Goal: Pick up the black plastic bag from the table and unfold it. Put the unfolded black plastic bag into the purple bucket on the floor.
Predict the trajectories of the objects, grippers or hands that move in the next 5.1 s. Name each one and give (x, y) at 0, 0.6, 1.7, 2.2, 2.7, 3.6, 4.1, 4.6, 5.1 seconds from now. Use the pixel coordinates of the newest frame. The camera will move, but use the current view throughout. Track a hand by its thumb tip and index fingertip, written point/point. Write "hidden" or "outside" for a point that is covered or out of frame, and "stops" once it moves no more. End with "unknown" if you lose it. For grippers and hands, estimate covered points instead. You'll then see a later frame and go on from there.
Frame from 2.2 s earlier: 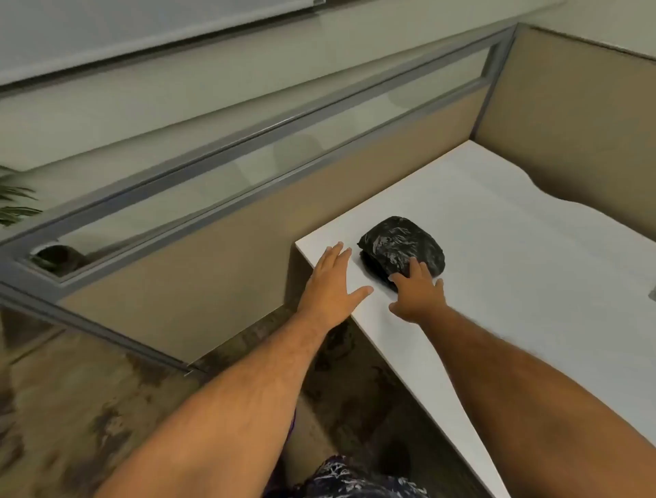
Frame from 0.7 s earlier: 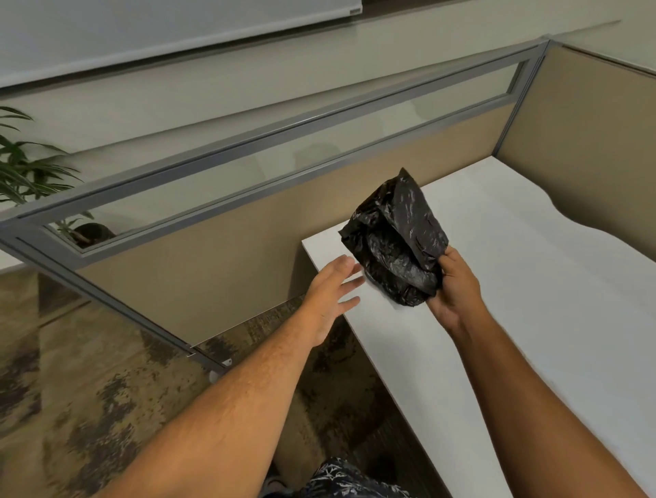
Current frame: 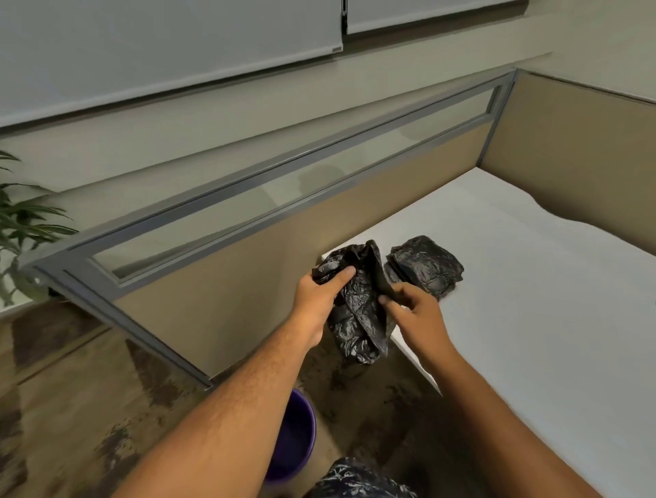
black plastic bag: (356, 300) (325, 355) outside outside (241, 494) outside (198, 495) (228, 434) (256, 434)
left hand: (355, 268)/(344, 270) (287, 310)/(289, 300) (375, 392)/(372, 405) (313, 404)/(333, 388) (249, 458)/(253, 423) (202, 394)/(204, 405) (205, 416)/(198, 428) (236, 393)/(238, 400) (253, 405)/(253, 411)
right hand: (381, 296)/(380, 291) (389, 333)/(377, 327) (455, 447)/(474, 430) (497, 483)/(478, 462) (343, 444)/(327, 431) (305, 496)/(292, 490) (308, 480)/(304, 476) (291, 483)/(297, 464) (311, 475)/(309, 468)

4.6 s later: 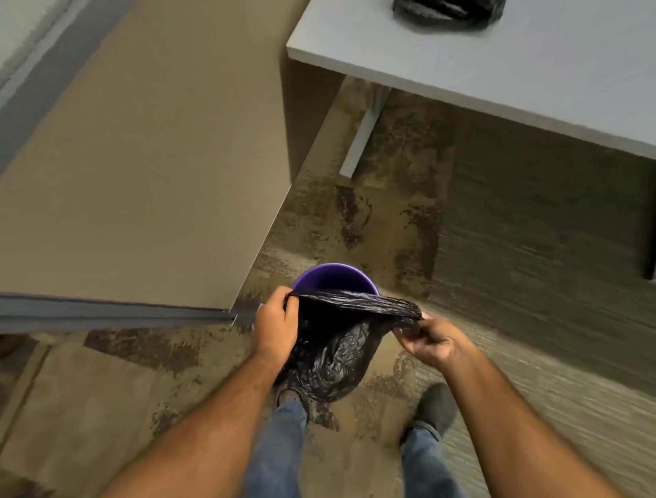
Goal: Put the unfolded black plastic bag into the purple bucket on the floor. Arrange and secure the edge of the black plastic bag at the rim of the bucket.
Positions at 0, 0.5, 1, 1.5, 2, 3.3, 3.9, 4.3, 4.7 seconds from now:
black plastic bag: (340, 337) (341, 326) (346, 327) (339, 288) (337, 302) (344, 312) (344, 312) (335, 319) (335, 320)
left hand: (292, 295)/(299, 301) (301, 301)/(305, 307) (305, 298)/(304, 311) (294, 263)/(292, 274) (300, 309)/(283, 304) (293, 340)/(298, 339) (292, 329)/(298, 329) (288, 328)/(294, 328) (287, 325)/(292, 326)
right hand: (414, 334)/(410, 314) (402, 319)/(398, 315) (402, 306)/(400, 305) (378, 264)/(388, 280) (374, 306)/(382, 292) (385, 358)/(389, 352) (391, 339)/(393, 335) (311, 286)/(305, 281) (303, 294)/(302, 293)

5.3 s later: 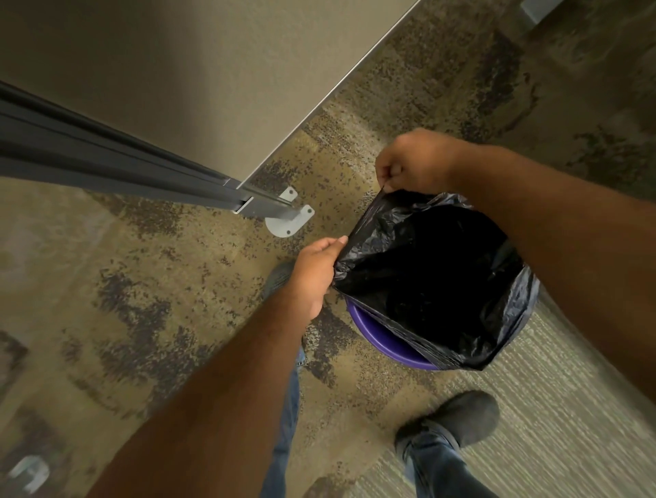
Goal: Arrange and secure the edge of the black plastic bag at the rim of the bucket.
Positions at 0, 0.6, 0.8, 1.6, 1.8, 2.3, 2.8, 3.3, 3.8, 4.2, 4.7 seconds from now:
black plastic bag: (438, 277) (435, 273) (433, 270) (437, 273) (436, 276) (444, 275) (450, 275) (448, 268) (453, 273) (456, 273) (449, 274)
left hand: (342, 240)/(351, 251) (348, 310)/(334, 272) (352, 318)/(333, 280) (351, 322)/(340, 291) (353, 331)/(339, 301) (381, 354)/(360, 322) (411, 373)/(377, 342) (390, 360)/(390, 349) (358, 270)/(355, 264) (353, 271)/(353, 265) (364, 239)/(360, 240)
right hand: (394, 189)/(390, 190) (484, 349)/(500, 359) (476, 359)/(491, 371) (476, 374)/(493, 366) (482, 377)/(488, 366) (470, 358)/(479, 378) (488, 361)/(496, 374) (478, 354)/(487, 344) (551, 301)/(548, 301) (552, 297)/(552, 295) (525, 293)/(511, 283)

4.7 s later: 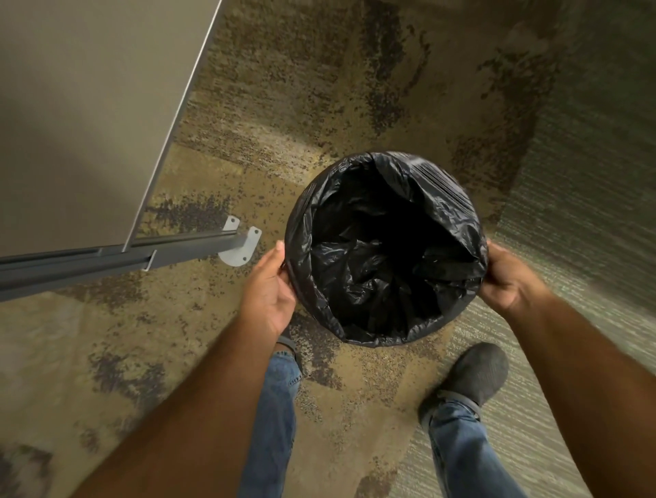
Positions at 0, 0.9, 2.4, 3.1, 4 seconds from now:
black plastic bag: (385, 249) (382, 247) (387, 246) (583, 210) outside
purple bucket: (385, 249) (385, 249) (377, 246) (545, 208) (642, 194)
left hand: (288, 246)/(294, 246) (311, 176)/(315, 183) (296, 238)/(300, 214) (486, 190)/(495, 166) (592, 182)/(573, 145)
right hand: (465, 240)/(450, 235) (456, 173)/(453, 188) (453, 317)/(469, 288) (641, 297)/outside outside

